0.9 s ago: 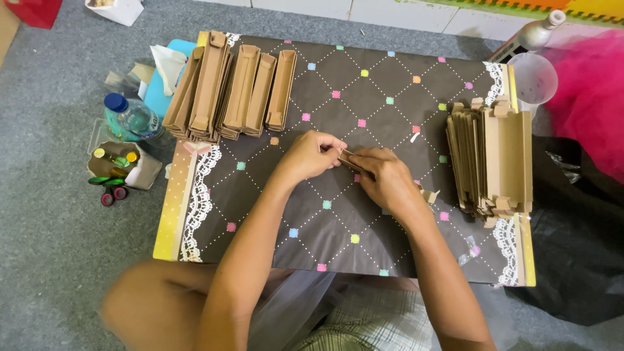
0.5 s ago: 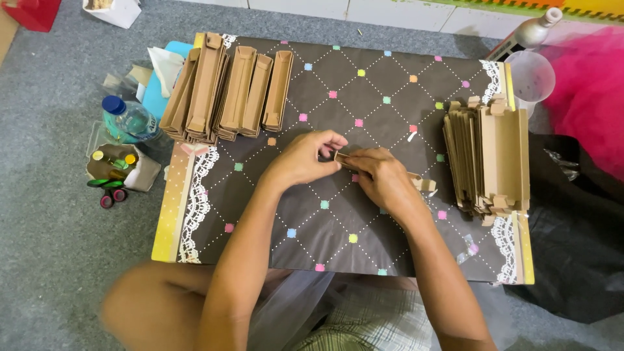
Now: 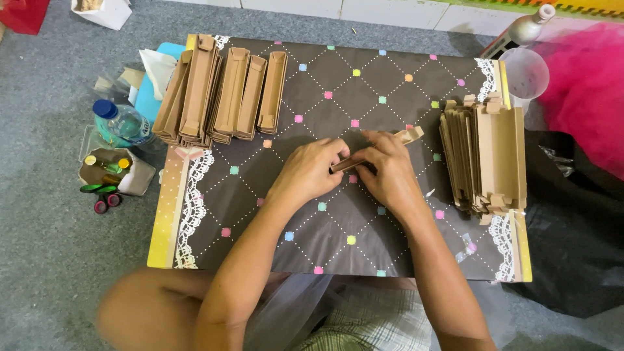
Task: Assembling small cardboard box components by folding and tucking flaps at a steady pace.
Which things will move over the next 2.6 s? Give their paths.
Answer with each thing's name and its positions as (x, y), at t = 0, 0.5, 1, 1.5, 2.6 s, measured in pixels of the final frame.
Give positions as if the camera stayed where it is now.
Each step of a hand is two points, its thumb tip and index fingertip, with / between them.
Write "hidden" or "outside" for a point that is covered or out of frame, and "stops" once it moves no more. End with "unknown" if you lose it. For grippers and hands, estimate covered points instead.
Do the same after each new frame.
narrow brown cardboard tray: (375, 151) (371, 160) (356, 182) (355, 190) (359, 197)
left hand: (338, 176)/(340, 160) (352, 203)/(361, 163) (350, 176)/(352, 142) (347, 180)/(351, 153) (349, 180)/(351, 152)
right hand: (360, 168)/(355, 159) (385, 149)/(396, 138) (361, 161)/(370, 141) (363, 158)/(366, 143) (358, 161)/(358, 155)

